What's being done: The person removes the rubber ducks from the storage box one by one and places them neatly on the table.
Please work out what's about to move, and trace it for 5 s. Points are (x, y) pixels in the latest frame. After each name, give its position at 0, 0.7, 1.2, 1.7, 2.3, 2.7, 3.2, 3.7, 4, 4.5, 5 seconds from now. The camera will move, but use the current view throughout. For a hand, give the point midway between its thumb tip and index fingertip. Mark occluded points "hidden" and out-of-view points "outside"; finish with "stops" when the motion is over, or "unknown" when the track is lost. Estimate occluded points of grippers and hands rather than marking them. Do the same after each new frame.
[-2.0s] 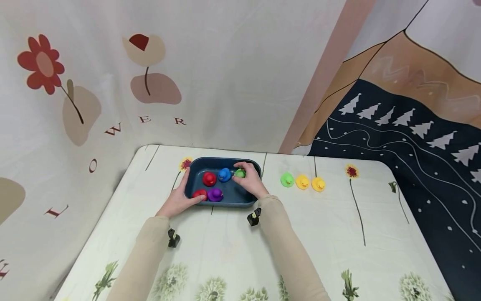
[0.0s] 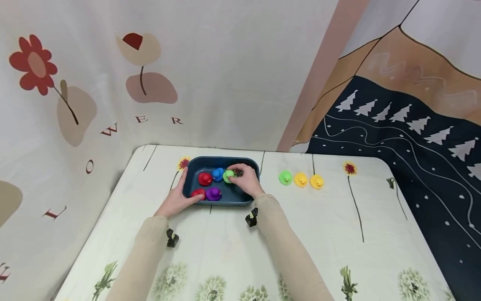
green rubber duck: (228, 176) (239, 175) (250, 172) (265, 170) (280, 169) (289, 170) (302, 175) (316, 178) (324, 178) (333, 180) (333, 184)
right hand: (221, 174) (232, 172) (245, 170) (259, 167) (275, 166) (284, 167) (298, 172) (313, 175) (321, 175) (330, 176) (331, 181)

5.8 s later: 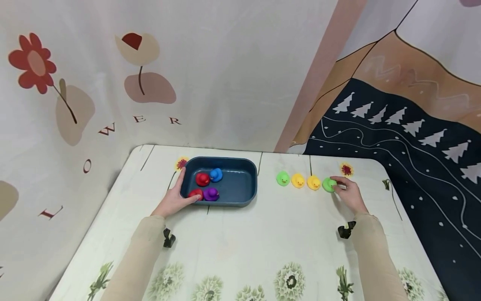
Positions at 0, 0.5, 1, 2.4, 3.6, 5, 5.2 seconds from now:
right hand: (327, 182) (329, 180) (320, 175) (272, 180) (226, 184) (205, 195) (206, 197)

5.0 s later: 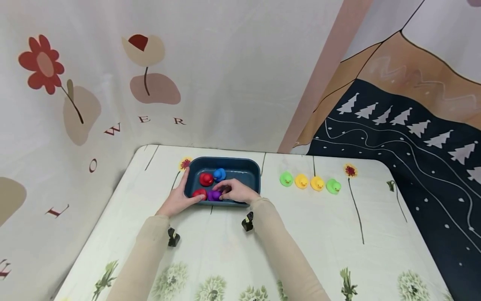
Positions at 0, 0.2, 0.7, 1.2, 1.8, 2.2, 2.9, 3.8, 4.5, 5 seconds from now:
purple rubber duck: (214, 196) (215, 196) (217, 194) (220, 189) (230, 189) (237, 188) (255, 186) (277, 188) (288, 193) (288, 196)
right hand: (209, 195) (209, 197) (210, 194) (213, 189) (223, 188) (230, 186) (251, 184) (272, 187) (283, 191) (284, 195)

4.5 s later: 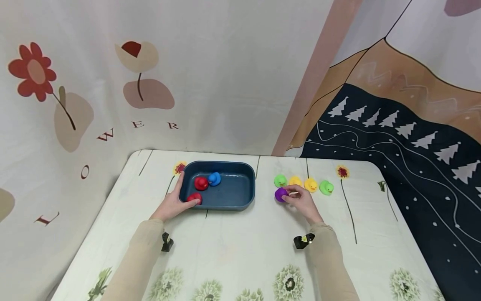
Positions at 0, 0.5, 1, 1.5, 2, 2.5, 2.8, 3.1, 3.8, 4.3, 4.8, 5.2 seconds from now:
right hand: (277, 193) (278, 197) (279, 198) (278, 191) (267, 187) (249, 186) (237, 188) (230, 185) (216, 175) (209, 174) stops

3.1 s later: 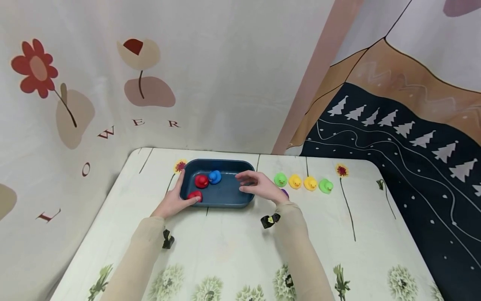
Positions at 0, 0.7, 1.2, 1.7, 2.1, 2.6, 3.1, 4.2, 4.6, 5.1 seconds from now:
blue rubber duck: (215, 177) (215, 177) (215, 177) (213, 177) (214, 177) (214, 177) (214, 178) (214, 171) (218, 176) (229, 181)
right hand: (231, 183) (217, 173) (210, 172) (210, 174) (208, 172) (205, 173) (204, 179) (205, 171) (210, 175) (221, 179)

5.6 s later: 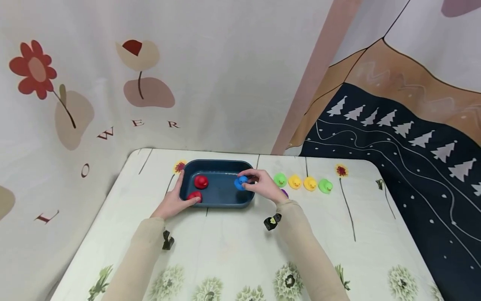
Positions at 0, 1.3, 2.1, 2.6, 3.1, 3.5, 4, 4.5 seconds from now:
blue rubber duck: (241, 183) (273, 187) (293, 192) (296, 196) stops
right hand: (233, 181) (267, 184) (287, 189) (291, 194) (292, 196) (294, 199) (294, 197) (287, 193)

